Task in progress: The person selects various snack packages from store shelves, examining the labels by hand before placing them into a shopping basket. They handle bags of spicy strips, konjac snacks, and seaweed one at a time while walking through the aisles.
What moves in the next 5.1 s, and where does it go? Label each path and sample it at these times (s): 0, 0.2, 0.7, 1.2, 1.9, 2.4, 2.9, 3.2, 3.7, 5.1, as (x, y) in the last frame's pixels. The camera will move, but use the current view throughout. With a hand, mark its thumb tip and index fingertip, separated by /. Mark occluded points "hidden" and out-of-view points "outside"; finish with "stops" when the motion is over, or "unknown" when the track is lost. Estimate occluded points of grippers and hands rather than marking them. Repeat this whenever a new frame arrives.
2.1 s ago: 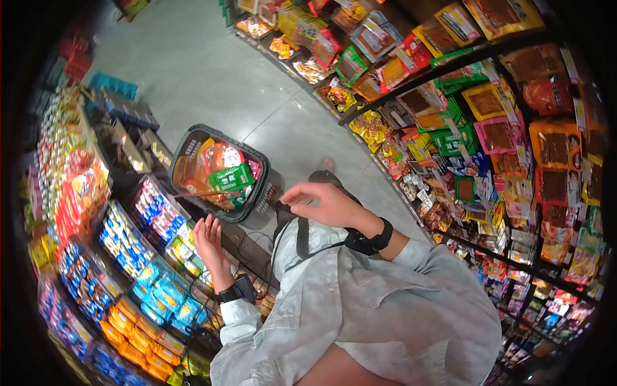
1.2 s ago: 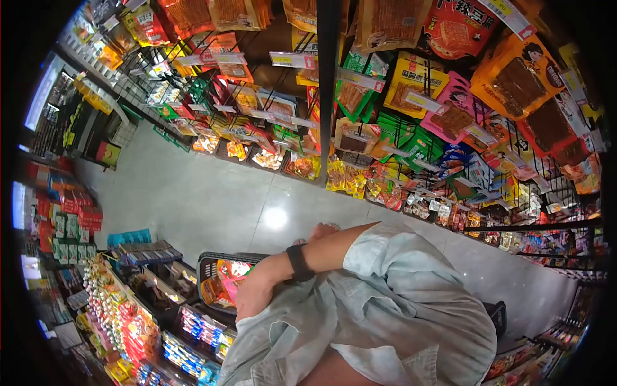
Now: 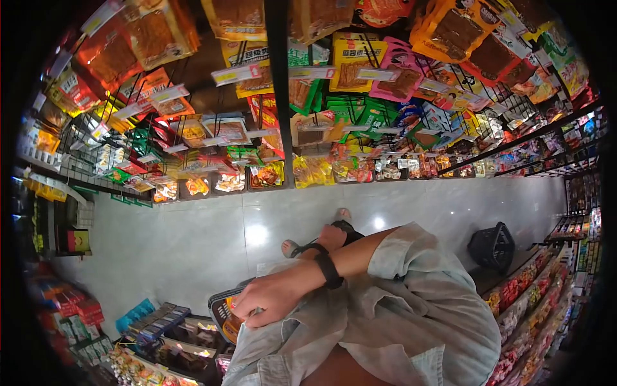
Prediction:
green spicy strip packet: (302, 90) (302, 90) (302, 90) (304, 77) (322, 100) (340, 129) (360, 177) (357, 181) (340, 277) (253, 314)
left hand: (343, 220)/(341, 210) (357, 205)/(354, 196) (276, 230)/(277, 230) (271, 218)/(273, 219) (274, 158)/(283, 160) (355, 156)/(353, 151) (375, 197)/(369, 194) (378, 199)/(366, 195) (353, 302)/(343, 290) (260, 363)/(255, 359)
right hand: (253, 325)/(258, 315) (299, 303)/(304, 289) (359, 163)/(360, 163) (311, 90)/(319, 87) (343, 88)/(347, 91) (364, 116)/(364, 115) (379, 174)/(367, 169) (377, 181)/(364, 175) (349, 286)/(340, 282) (238, 343)/(236, 341)

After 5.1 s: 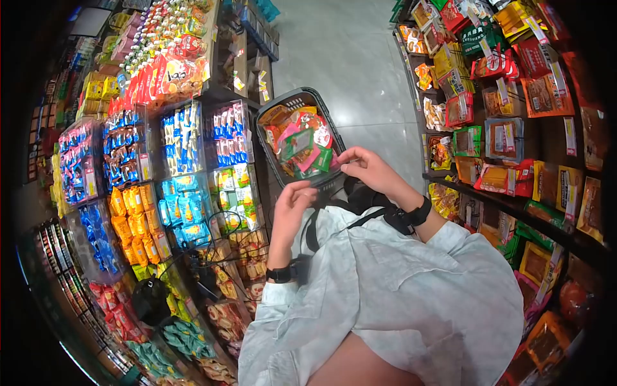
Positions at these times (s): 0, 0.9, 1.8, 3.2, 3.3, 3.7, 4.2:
left hand: (308, 194)/(308, 184) (329, 230)/(333, 226) (435, 283)/(438, 273) (468, 117)/(467, 115) (480, 114)/(478, 112) (508, 119)/(508, 117) (482, 82)/(483, 83)
right hand: (343, 168)/(340, 161) (359, 240)/(360, 233) (439, 273)/(439, 266) unknown

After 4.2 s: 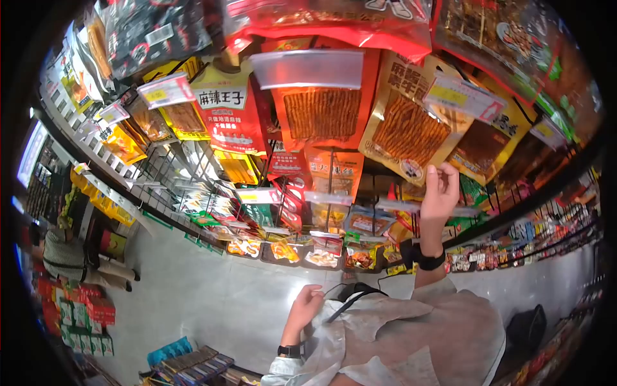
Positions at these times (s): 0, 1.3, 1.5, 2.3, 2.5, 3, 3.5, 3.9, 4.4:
red crown-shaped snack packet: (229, 111) (229, 111) (229, 111) (229, 111) (235, 109) (234, 131) (261, 224) (259, 262) (279, 267)
left hand: (321, 295)/(320, 288) (274, 301)/(273, 295) (279, 299)/(279, 294) (218, 298)/(221, 292) (200, 302)/(204, 297) (207, 295)/(211, 291) (217, 273)/(224, 264) (251, 276)/(256, 271) (254, 286)/(263, 283)
right hand: (431, 169)/(436, 166) (337, 145)/(357, 118) (341, 145)/(359, 122) (259, 159)/(282, 135) (244, 145)/(271, 128) (231, 170)/(239, 152) (256, 242)/(260, 212) (266, 268)/(266, 254) (271, 286)/(276, 272)

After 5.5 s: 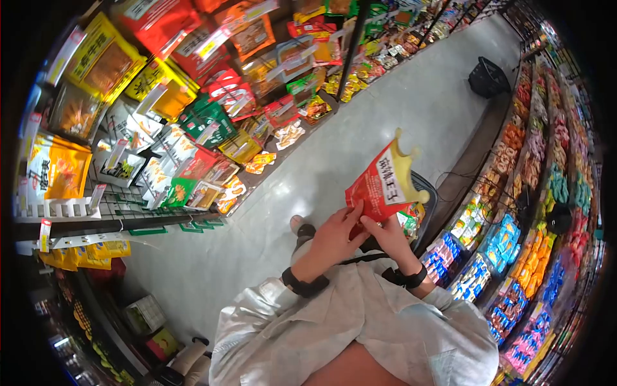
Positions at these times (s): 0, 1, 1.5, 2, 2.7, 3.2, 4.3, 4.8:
red crown-shaped snack packet: (386, 183) (393, 200) stops
white spicy strip packet: (133, 125) (133, 125) (133, 125) (133, 125) (141, 134) (145, 133) (218, 218) (267, 212)
left hand: (366, 234)/(362, 203) (393, 269)/(392, 259) (309, 266)/(311, 256) (227, 258)/(227, 256) (171, 227)/(173, 236) (167, 208)/(169, 216) (187, 241)/(196, 235) (237, 231)/(248, 226)
right hand: (362, 224)/(369, 199) (396, 225)/(396, 219) (307, 247)/(305, 243) (228, 234)/(226, 231) (139, 135)/(146, 120) (142, 125)/(144, 123) (185, 226)/(187, 221) (253, 227)/(255, 217)

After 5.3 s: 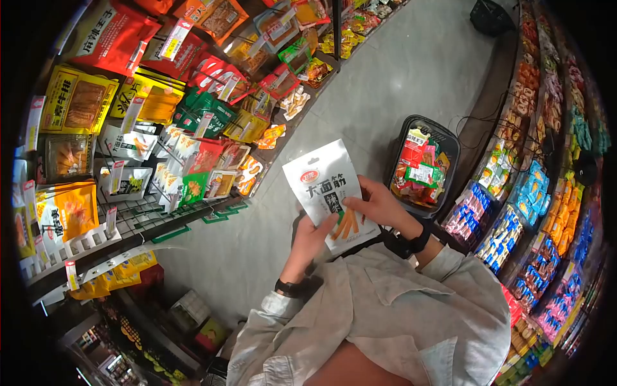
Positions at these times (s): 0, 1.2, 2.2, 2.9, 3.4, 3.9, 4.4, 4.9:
white spicy strip packet: (332, 196) (385, 193) (425, 167) stops
left hand: (333, 217)/(337, 208) (342, 271)/(342, 254) (454, 236)/(455, 210) (400, 243)/(400, 231) (305, 257)/(304, 248) (287, 242)/(288, 234) (269, 177)/(269, 170) (213, 144)/(214, 137)
right hand: (346, 200)/(342, 189) (374, 263)/(366, 249) (486, 224)/(489, 213) (449, 215)/(444, 210) (331, 261)/(327, 253) (323, 241)/(325, 231) (309, 195)/(318, 186) (292, 151)/(294, 148)

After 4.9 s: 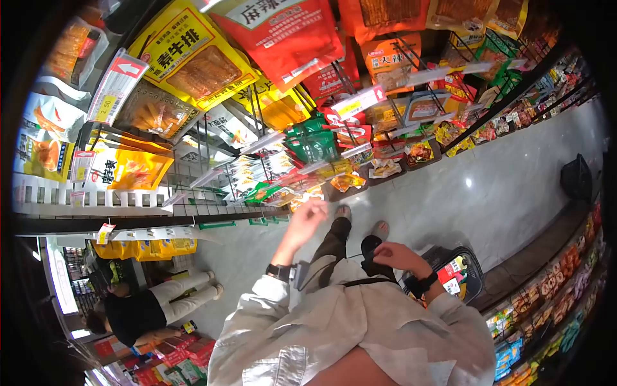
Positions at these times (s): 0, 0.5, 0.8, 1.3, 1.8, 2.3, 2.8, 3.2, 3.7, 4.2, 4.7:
yellow snack slice packet: (275, 103) (274, 104) (274, 108) (278, 156) (307, 234) (312, 249) (311, 287) (325, 321) (355, 354) (378, 376) (388, 358)
left hand: (321, 214)/(324, 206) (265, 119)/(246, 112) (270, 124)/(264, 116) (257, 163)/(259, 151) (288, 243)/(286, 228) (310, 277)/(298, 257) (291, 306)/(292, 286) (300, 336)/(307, 315) (331, 363)/(339, 350) outside/(370, 379) (371, 367)/(377, 359)
right hand: (376, 260)/(377, 254) (369, 210)/(369, 203) (354, 215)/(355, 208) (348, 222)/(348, 213) (344, 252)/(337, 250) (329, 274)/(326, 268) (305, 313)/(309, 302) (311, 339)/(319, 330) (341, 370)/(345, 362) outside/(372, 381) (384, 376)/(402, 370)

